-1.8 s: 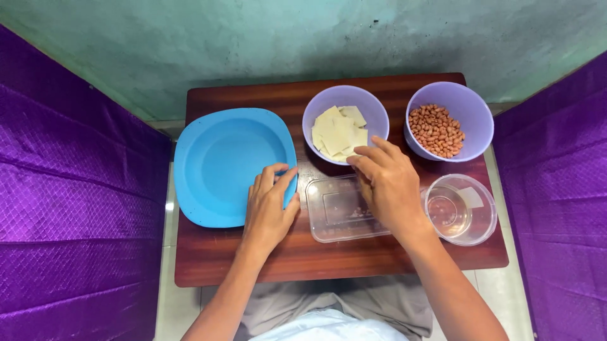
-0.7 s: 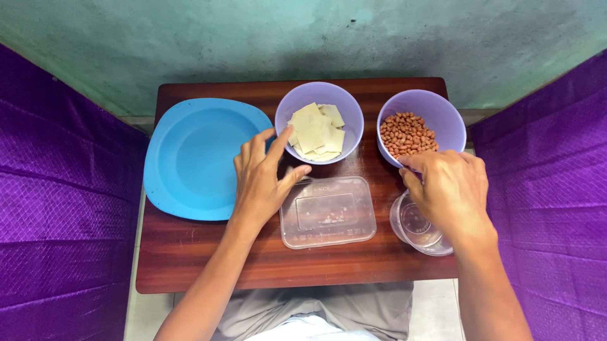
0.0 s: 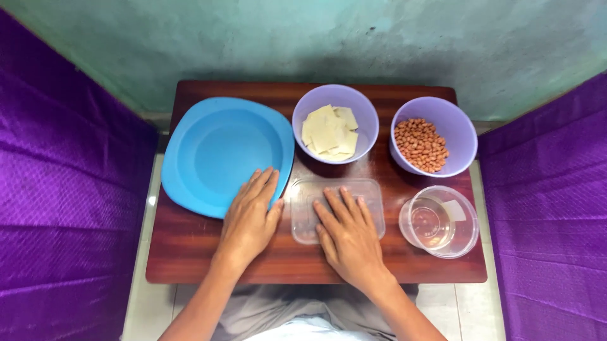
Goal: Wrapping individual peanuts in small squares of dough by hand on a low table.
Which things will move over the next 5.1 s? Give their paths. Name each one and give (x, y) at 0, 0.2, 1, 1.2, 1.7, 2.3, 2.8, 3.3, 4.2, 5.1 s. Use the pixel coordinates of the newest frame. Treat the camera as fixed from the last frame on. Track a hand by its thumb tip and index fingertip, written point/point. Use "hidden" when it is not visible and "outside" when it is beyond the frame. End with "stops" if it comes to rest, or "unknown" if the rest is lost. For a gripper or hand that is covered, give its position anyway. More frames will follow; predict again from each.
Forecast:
left hand: (280, 204)/(275, 174) (276, 206)/(270, 181) (271, 211)/(265, 189) (286, 202)/(276, 174) (324, 144)/(320, 137) (324, 146)/(320, 137) (325, 147)/(321, 137) (326, 148)/(319, 127) (324, 147)/(317, 129) (321, 147)/(315, 128)
right hand: (320, 229)/(318, 201) (318, 229)/(316, 201) (313, 223)/(311, 201) (332, 208)/(332, 189) (345, 135)/(343, 121) (349, 144)/(345, 141) (340, 123)/(346, 119) (348, 142)/(343, 132) (344, 151)/(346, 135) (346, 133)/(347, 127)

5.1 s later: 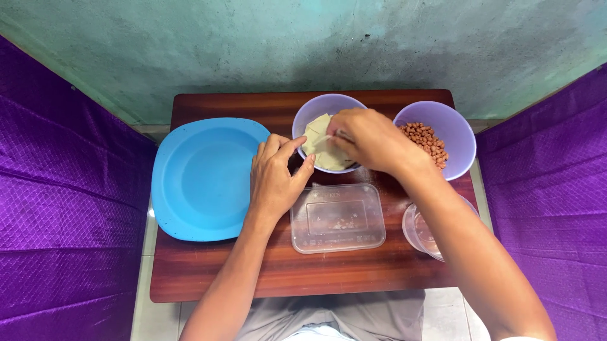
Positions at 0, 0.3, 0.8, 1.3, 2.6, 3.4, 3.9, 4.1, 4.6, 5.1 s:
small pale dough square: (323, 143) (324, 140) (334, 150) (298, 147) (343, 238) (329, 228) (335, 228) (332, 227) (333, 225) (329, 222)
left hand: (312, 158)/(305, 140) (305, 142)/(311, 129) (312, 140)/(314, 139) (291, 145)/(296, 150) (340, 236)/(338, 238) (326, 222)/(327, 226) (333, 226)/(336, 223) (335, 226)/(334, 224) (323, 213)/(332, 215) (325, 217)/(328, 216)
right hand: (336, 143)/(337, 137) (337, 136)/(334, 133) (343, 144)/(339, 139) (340, 143)/(336, 139) (406, 248)/(415, 244) (380, 224)/(395, 261) (343, 225)/(350, 204) (344, 224)/(349, 201) (366, 214)/(364, 198) (362, 215)/(358, 208)

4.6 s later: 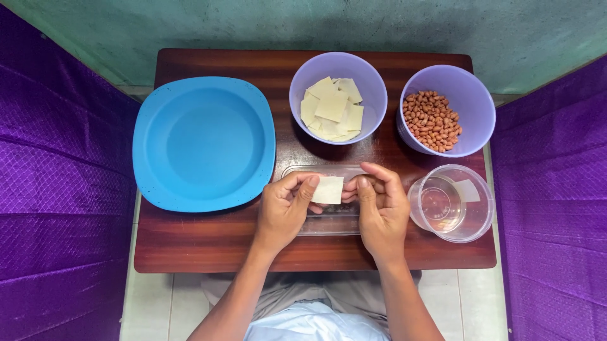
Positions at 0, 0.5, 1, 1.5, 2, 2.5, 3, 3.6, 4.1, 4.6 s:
small pale dough square: (327, 189) (323, 187) (322, 194) (323, 195) (324, 188) (313, 193) (307, 185) (327, 197) (328, 203) (326, 203)
left hand: (317, 177)/(327, 180) (320, 181)/(323, 181) (314, 194)/(319, 186) (321, 194)/(312, 161) (324, 190)/(328, 189) (317, 179)/(324, 181) (275, 169)/(320, 169) (323, 190)/(328, 196) (327, 202)/(328, 194) (326, 196)/(325, 182)
right hand: (363, 180)/(363, 163) (360, 181)/(356, 173) (361, 181)/(353, 172) (367, 182)/(367, 172) (353, 192)/(359, 171) (358, 187)/(355, 187) (371, 187)/(354, 201) (352, 189)/(352, 164) (332, 196)/(338, 173) (342, 202)/(344, 185)

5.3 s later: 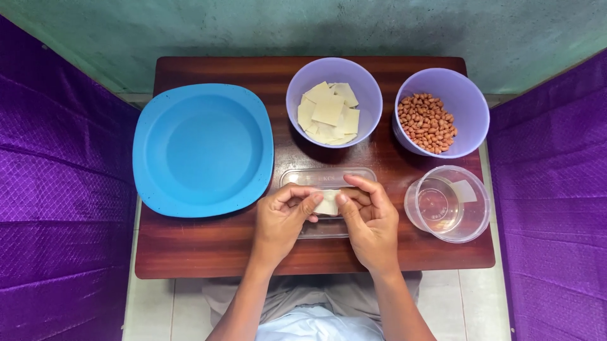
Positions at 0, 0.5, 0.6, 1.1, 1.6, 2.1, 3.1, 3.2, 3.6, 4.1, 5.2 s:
left hand: (323, 198)/(320, 190) (316, 194)/(321, 185) (328, 206)/(322, 194) (317, 199)/(322, 200) (320, 206)/(319, 204) (315, 204)/(317, 204) (322, 201)/(323, 198) (322, 203)/(323, 202) (323, 205)/(317, 185) (326, 207)/(324, 197) (324, 203)/(322, 193)

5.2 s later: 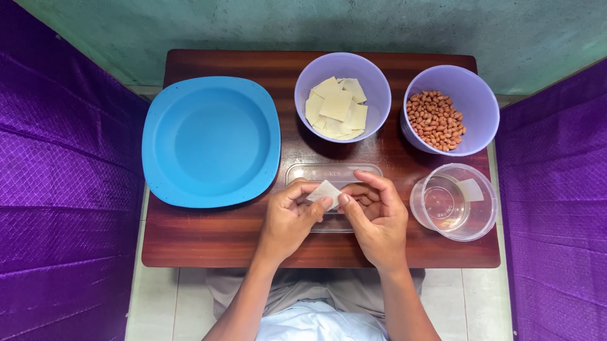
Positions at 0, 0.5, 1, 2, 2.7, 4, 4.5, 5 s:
small pale dough square: (325, 195) (330, 202) (324, 197) (332, 200) (337, 196) (338, 207) stops
left hand: (331, 198)/(329, 188) (337, 198)/(333, 190) (317, 189)/(324, 193) (327, 194)/(326, 191) (329, 208)/(330, 195) (408, 155)/(408, 147) (407, 142)/(409, 137) (410, 143)/(414, 137)
right hand: (342, 197)/(355, 170) (340, 200)/(356, 172) (344, 197)/(356, 170) (346, 197)/(360, 165) (346, 203)/(342, 195) (449, 143)/(439, 135) (450, 126)/(444, 120) (462, 124)/(446, 106)

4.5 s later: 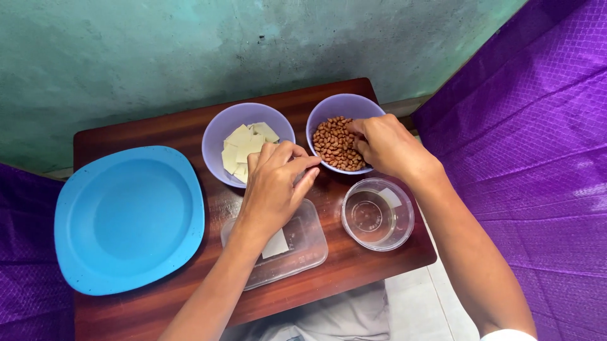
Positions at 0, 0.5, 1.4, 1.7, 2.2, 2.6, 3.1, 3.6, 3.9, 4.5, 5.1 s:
reddish-brown peanut: hidden (347, 144) (282, 241) (278, 244) hidden hidden hidden hidden hidden hidden hidden
left hand: (317, 171)/(318, 165) (317, 172)/(320, 165) (272, 253)/(273, 247) (274, 255)/(273, 252) (281, 252)/(276, 253) stops
right hand: (357, 143)/(353, 138) (360, 142)/(342, 130) (285, 246)/(277, 237) (282, 246)/(273, 233) (284, 245)/(275, 237) (285, 248)/(275, 235) (288, 249)/(275, 235) (285, 247)/(274, 231) (285, 248)/(272, 231) (286, 247)/(275, 230) (286, 247)/(276, 225)

